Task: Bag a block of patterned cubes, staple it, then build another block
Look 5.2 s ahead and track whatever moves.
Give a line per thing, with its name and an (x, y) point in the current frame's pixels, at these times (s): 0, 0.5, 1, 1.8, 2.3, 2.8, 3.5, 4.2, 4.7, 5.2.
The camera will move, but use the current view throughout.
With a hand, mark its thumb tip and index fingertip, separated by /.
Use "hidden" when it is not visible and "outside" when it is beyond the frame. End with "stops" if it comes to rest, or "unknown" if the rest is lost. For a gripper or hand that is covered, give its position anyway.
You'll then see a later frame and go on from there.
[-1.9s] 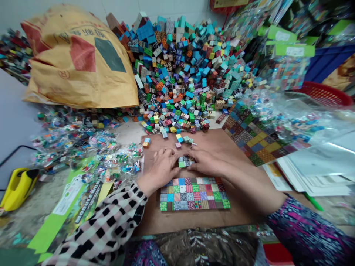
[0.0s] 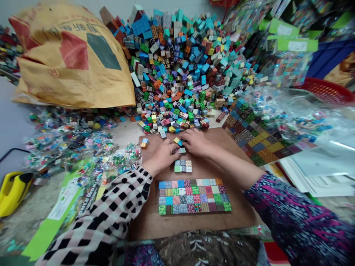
grey, white and green six-cube block: (183, 166) (183, 166) (183, 166) (183, 166) (183, 166) (183, 166) (183, 166) (183, 166) (184, 166) (176, 170)
cube cluster with yellow and blue tops: (179, 145) (178, 147) (178, 147) (178, 147) (179, 148) (182, 148) (181, 149) (183, 147) (203, 155) (193, 168)
left hand: (178, 153)/(178, 152) (178, 153)/(177, 143) (178, 152)/(176, 146) (178, 155)/(176, 145) (178, 154)/(180, 142) (180, 153)/(182, 144) (181, 154)/(180, 149) (180, 153)/(185, 142) (181, 171)/(179, 160) (174, 175)/(175, 165)

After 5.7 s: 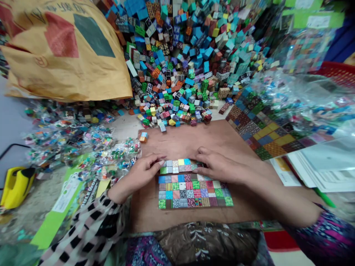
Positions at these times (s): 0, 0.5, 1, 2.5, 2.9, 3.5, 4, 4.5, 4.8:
large slab of patterned cubes: (194, 191) (194, 191) (193, 188) (185, 189) (181, 190) (192, 186) stops
orange, white and blue cube cluster: (144, 137) (144, 137) (144, 137) (144, 137) (144, 137) (151, 141) (157, 144) (182, 147) (190, 147)
grey-blue cube pair: (162, 127) (162, 127) (162, 127) (162, 127) (162, 127) (162, 127) (172, 141) (186, 146) (195, 147)
left hand: (163, 162)/(168, 158) (161, 165)/(166, 159) (153, 172)/(156, 158) (181, 210)/(174, 170) (180, 213)/(177, 171) (145, 141)/(148, 132) (160, 147)/(163, 141) (179, 151)/(186, 132) (182, 153)/(186, 135)
right hand: (195, 170)/(188, 162) (192, 170)/(186, 165) (232, 171)/(217, 154) (187, 191)/(182, 164) (180, 190)/(174, 167) (170, 139)/(163, 134) (174, 142)/(171, 142) (184, 152)/(176, 142) (192, 152)/(186, 143)

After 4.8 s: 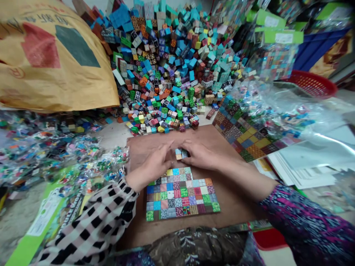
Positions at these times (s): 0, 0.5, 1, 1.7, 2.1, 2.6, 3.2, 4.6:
orange, white and blue cube cluster: (179, 154) (194, 173) (195, 173) (195, 173) (195, 173) (195, 173) (195, 173) hidden
grey-blue cube pair: (184, 154) (200, 170) (200, 170) hidden hidden hidden hidden hidden
dark red cube pair: (195, 124) (195, 124) (195, 124) (195, 124) (197, 125) (207, 144) (207, 171) hidden
left hand: (171, 161)/(175, 142) (185, 219)/(181, 172) (184, 218)/(180, 173) (183, 219)/(180, 173) (182, 220)/(181, 173) (184, 219)/(181, 173) (184, 218)/(181, 172) (154, 180)/(153, 167)
right hand: (181, 159)/(175, 150) (198, 173)/(193, 170) (200, 173)/(193, 162) (198, 148)/(191, 138) (193, 128)/(194, 123) (205, 151)/(203, 148) (205, 166)/(200, 171) (192, 193)/(195, 165)

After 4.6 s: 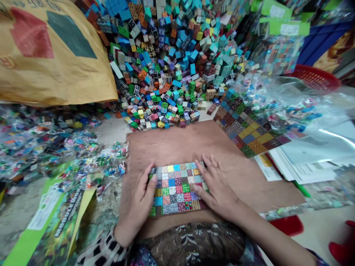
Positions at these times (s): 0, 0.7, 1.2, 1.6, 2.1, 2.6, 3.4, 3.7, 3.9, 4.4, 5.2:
left hand: (154, 176)/(153, 163) (161, 176)/(163, 163) (155, 174)/(154, 160) (155, 174)/(153, 160) (154, 174)/(153, 161) (154, 174)/(154, 161) (153, 175)/(154, 161) (153, 175)/(153, 162) (153, 174)/(154, 162) (151, 173)/(152, 162) (154, 156)/(154, 146)
right hand: (193, 188)/(196, 161) (180, 214)/(175, 181) (232, 206)/(222, 204) (228, 203)/(218, 201) (224, 189)/(214, 186) (220, 179)/(210, 178) (216, 169)/(206, 164) (213, 162)/(206, 159) (205, 161)/(202, 165) (190, 122)/(196, 109) (169, 153)/(168, 146)

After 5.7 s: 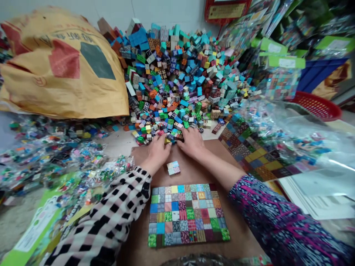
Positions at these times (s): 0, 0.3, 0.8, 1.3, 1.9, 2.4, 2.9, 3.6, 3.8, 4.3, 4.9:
yellow and purple cube cluster: hidden hidden hidden (168, 142) (167, 146) (163, 158) (162, 158) (164, 161) (164, 161) (161, 164) (164, 165)
green and blue cube cluster: hidden hidden (175, 134) (179, 137) (174, 137) (188, 156) (187, 158) (187, 157) (185, 157) (192, 155) (192, 155)
left hand: (169, 143)/(166, 134) (173, 137)/(168, 133) (172, 137)/(170, 134) (169, 145)/(170, 138) (167, 149)/(169, 139) (165, 162)/(172, 154) (162, 160)/(167, 151) (165, 167)/(167, 151) (164, 165)/(168, 155) (163, 165)/(163, 162) (165, 174)/(166, 155)
right hand: (179, 140)/(181, 131) (177, 137)/(182, 132) (177, 136)/(178, 134) (180, 141)/(180, 133) (173, 138)/(177, 129) (189, 161)/(184, 150) (188, 163)/(184, 153) (188, 163)/(189, 153) (187, 161)/(186, 159) (176, 175)/(178, 171) (174, 170)/(174, 164)

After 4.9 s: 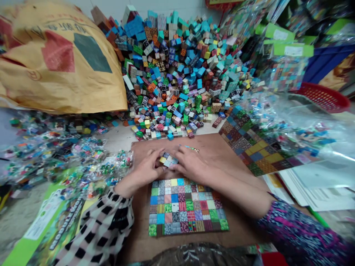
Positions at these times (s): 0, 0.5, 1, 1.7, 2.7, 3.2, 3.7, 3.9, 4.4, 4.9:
green and blue cube cluster: (192, 149) (185, 151) (184, 151) (182, 162) (188, 159) stops
purple and dark cube cluster: hidden hidden hidden hidden hidden (195, 126) (195, 126) (195, 126) (205, 141) (209, 153)
left hand: (164, 167)/(166, 149) (173, 164)/(173, 153) (178, 147)/(178, 147) (171, 166)/(173, 157) (169, 166)/(173, 153) (171, 167)/(174, 153) (172, 167)/(175, 154) (173, 168)/(175, 155) (173, 169)/(175, 155) (173, 166)/(173, 152)
right hand: (173, 164)/(173, 158) (186, 155)/(185, 150) (187, 154)/(183, 147) (183, 167)/(177, 157) (187, 131)/(195, 126) (190, 131)/(192, 130) unknown

